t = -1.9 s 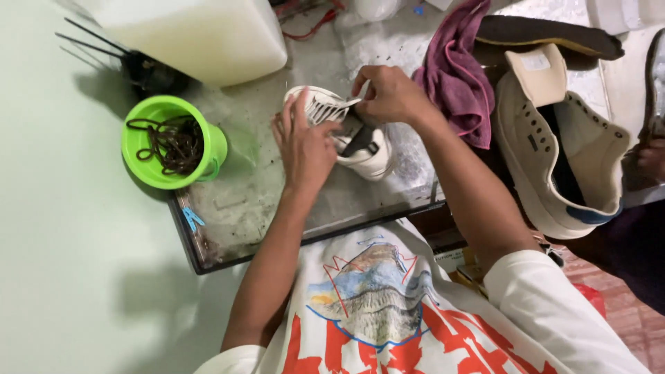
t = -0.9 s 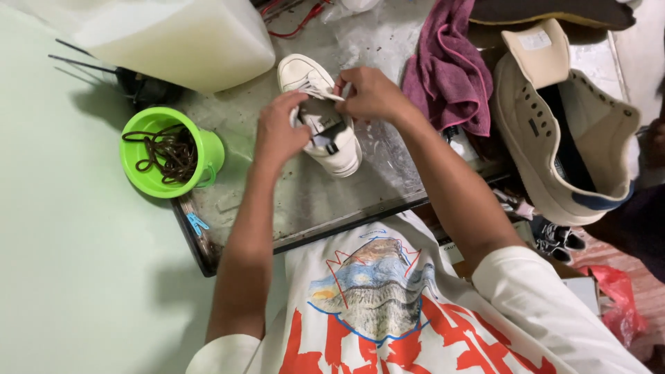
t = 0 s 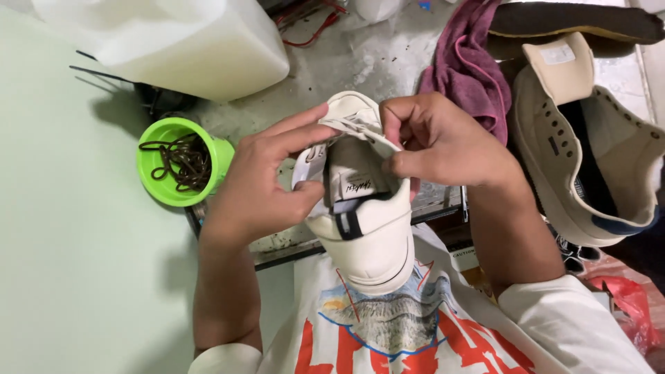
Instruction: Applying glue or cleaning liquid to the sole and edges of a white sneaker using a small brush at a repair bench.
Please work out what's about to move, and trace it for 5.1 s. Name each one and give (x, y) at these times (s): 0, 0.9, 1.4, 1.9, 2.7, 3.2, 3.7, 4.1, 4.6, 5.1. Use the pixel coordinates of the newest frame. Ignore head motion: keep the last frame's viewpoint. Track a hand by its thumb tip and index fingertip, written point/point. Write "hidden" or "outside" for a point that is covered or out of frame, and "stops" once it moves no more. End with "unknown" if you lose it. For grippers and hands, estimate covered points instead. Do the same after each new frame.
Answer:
white laced sneaker: (356, 187) (368, 188) (359, 179) (344, 153) (361, 125) (361, 127) (360, 127) (365, 131) (362, 127) (364, 125)
small black brush: (463, 199) (463, 199) (463, 199) (463, 199) (463, 199) (462, 172) (482, 179) outside outside (574, 56)
left hand: (306, 180)/(338, 132) (317, 187)/(353, 135) (304, 203)/(342, 152) (315, 231)/(345, 190) (352, 165)/(367, 138) (353, 172)/(349, 173) (363, 174)/(360, 152) (370, 168)/(362, 159) (369, 163)/(361, 155) (373, 167)/(366, 149)
right hand: (381, 168)/(399, 152) (395, 167)/(409, 132) (390, 196)/(424, 149) (405, 195)/(425, 146) (391, 155)/(394, 123) (446, 178)/(468, 164) (489, 204)/(500, 200) outside outside (628, 44)/(625, 32)

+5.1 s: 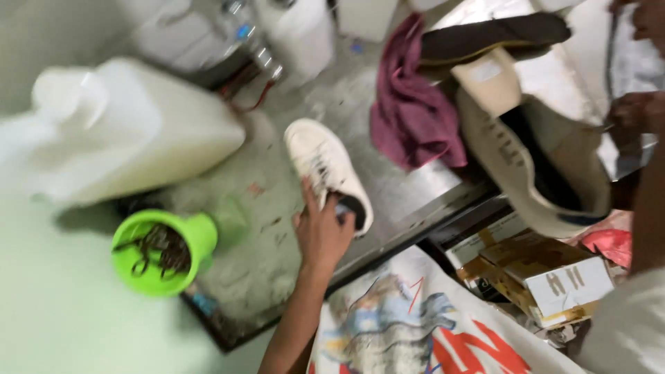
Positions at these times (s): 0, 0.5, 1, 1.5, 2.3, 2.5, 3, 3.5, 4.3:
white laced sneaker: (328, 175) (320, 181) (315, 173) (314, 174) (325, 177) stops
small black brush: (495, 86) (360, 232) (339, 208) (344, 203) (352, 196) (353, 200) (350, 213) (360, 221) (354, 220)
left hand: (346, 213)/(336, 196) (348, 224)/(336, 208) (336, 235)/(330, 220) (336, 231)/(332, 215) (345, 227)/(335, 203) (347, 227)/(337, 204) (345, 223)/(339, 206) stops
right hand: (550, 40)/(544, 30) (393, 251)/(369, 226) (347, 203)/(339, 190) (360, 205)/(355, 192) (360, 219)/(361, 199) (357, 209)/(358, 200) (356, 220)/(355, 211) (377, 229)/(375, 224) (373, 225)/(369, 218)

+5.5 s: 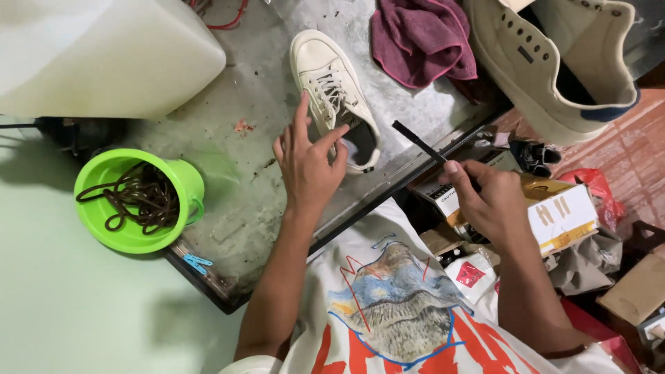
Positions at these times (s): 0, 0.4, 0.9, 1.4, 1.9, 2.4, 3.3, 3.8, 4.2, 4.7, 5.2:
white laced sneaker: (334, 99) (337, 91) (369, 83) (361, 94) (365, 88) (373, 87) (393, 115) (332, 118) (334, 119) (345, 98) (394, 77)
small black brush: (428, 149) (378, 94) (431, 66) (433, 90) (436, 87) (460, 77) (448, 86) (435, 94) (426, 103) (451, 103) outside
left hand: (338, 143)/(345, 136) (329, 128)/(338, 101) (383, 124)/(379, 94) (377, 142)/(375, 117) (385, 128)/(379, 111) (424, 145)/(402, 141) (396, 140)/(385, 124) (286, 157)/(288, 146) (282, 143)/(224, 146) (349, 117)/(286, 80) (411, 104)/(353, 40)
right hand: (451, 164)/(445, 185) (359, 149)/(380, 139) (424, 124)/(431, 103) (414, 146)/(430, 128) (438, 109)/(429, 132) (457, 98)/(450, 124) (465, 105)/(458, 117) (447, 115)/(445, 115) (443, 119)/(432, 138) (474, 119)/(454, 141) outside

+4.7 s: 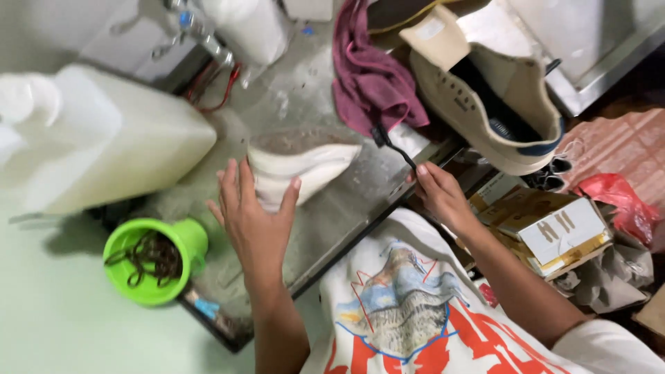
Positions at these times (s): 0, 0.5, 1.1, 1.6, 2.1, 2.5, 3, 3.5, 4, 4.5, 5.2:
white laced sneaker: (299, 164) (335, 145) (300, 149) (297, 193) (299, 225) (297, 228) (298, 227) (291, 227) (290, 225) stops
small black brush: (399, 153) outside outside (429, 62) (347, 193) (333, 222) (341, 186) (321, 228) (327, 220) (331, 195) (315, 203)
left hand: (299, 183)/(246, 160) (351, 165)/(293, 125) (321, 179)/(266, 156) (315, 234)/(261, 216) (309, 264)/(268, 252) (311, 267)/(266, 256) (310, 266)/(268, 255) (304, 265)/(259, 250) (297, 267)/(252, 249) (293, 264)/(255, 246) (289, 261)/(253, 244)
right hand: (420, 166)/(408, 184) outside outside (506, 43)/(506, 40) (347, 185)/(365, 186) (330, 217)/(350, 211) (343, 181)/(361, 181) (317, 226)/(335, 222) (323, 218)/(342, 216) (329, 189)/(348, 190) (311, 201)/(332, 196)

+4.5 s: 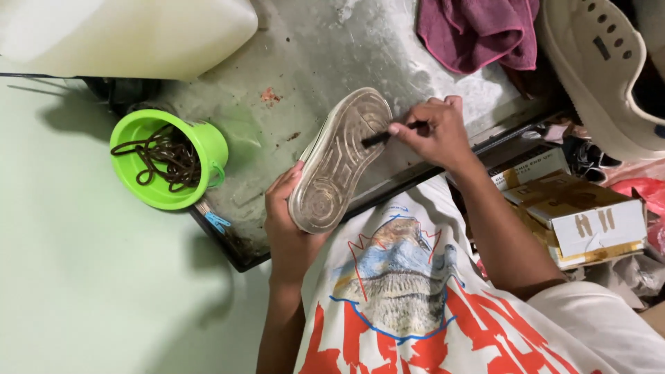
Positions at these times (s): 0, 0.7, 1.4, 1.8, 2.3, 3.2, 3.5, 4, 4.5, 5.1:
white laced sneaker: (339, 160) (337, 159) (334, 159) (330, 162) (330, 159) (363, 150) (380, 142) (396, 148) (394, 158) (394, 161)
small black brush: (389, 134) (370, 140) (365, 127) (354, 123) (355, 121) (379, 134) (400, 114) (396, 129) (403, 85) (400, 86)
left hand: (335, 206)/(297, 176) (331, 202)/(296, 174) (328, 203)/(296, 170) (323, 205)/(293, 170) (318, 198)/(295, 161) (360, 194)/(337, 150) (384, 188)/(357, 145) (406, 193)/(371, 157) (403, 200)/(363, 179) (401, 204)/(365, 185)
right hand: (389, 127)/(410, 133) (368, 136)/(391, 136) (371, 125)/(381, 113) (357, 123)/(367, 109) (357, 124)/(368, 107) (380, 136)/(384, 131) (396, 113)/(408, 117) (391, 131)/(402, 126) (393, 92)/(400, 89) (395, 92)/(400, 90)

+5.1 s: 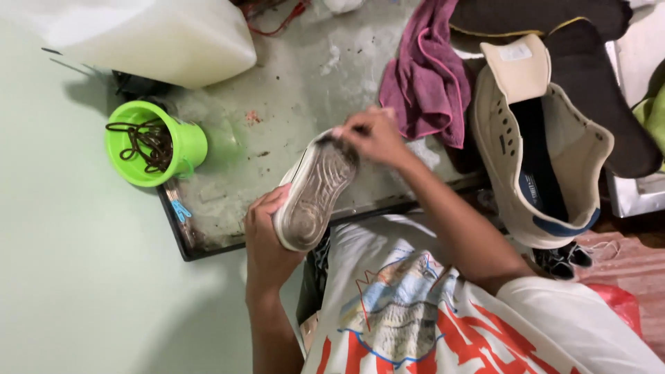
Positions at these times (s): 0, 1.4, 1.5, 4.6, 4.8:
white laced sneaker: (316, 190) (316, 190) (316, 186) (312, 173) (310, 145)
small black brush: (343, 134) (352, 145) (352, 143) hidden hidden
left hand: (315, 228)/(285, 203) (312, 228)/(282, 198) (315, 228)/(283, 197) (324, 199)/(273, 167) (320, 194)/(271, 149)
right hand: (338, 137)/(342, 137) (354, 144)/(353, 152) (346, 146)/(346, 155) outside (583, 169)/(566, 175)

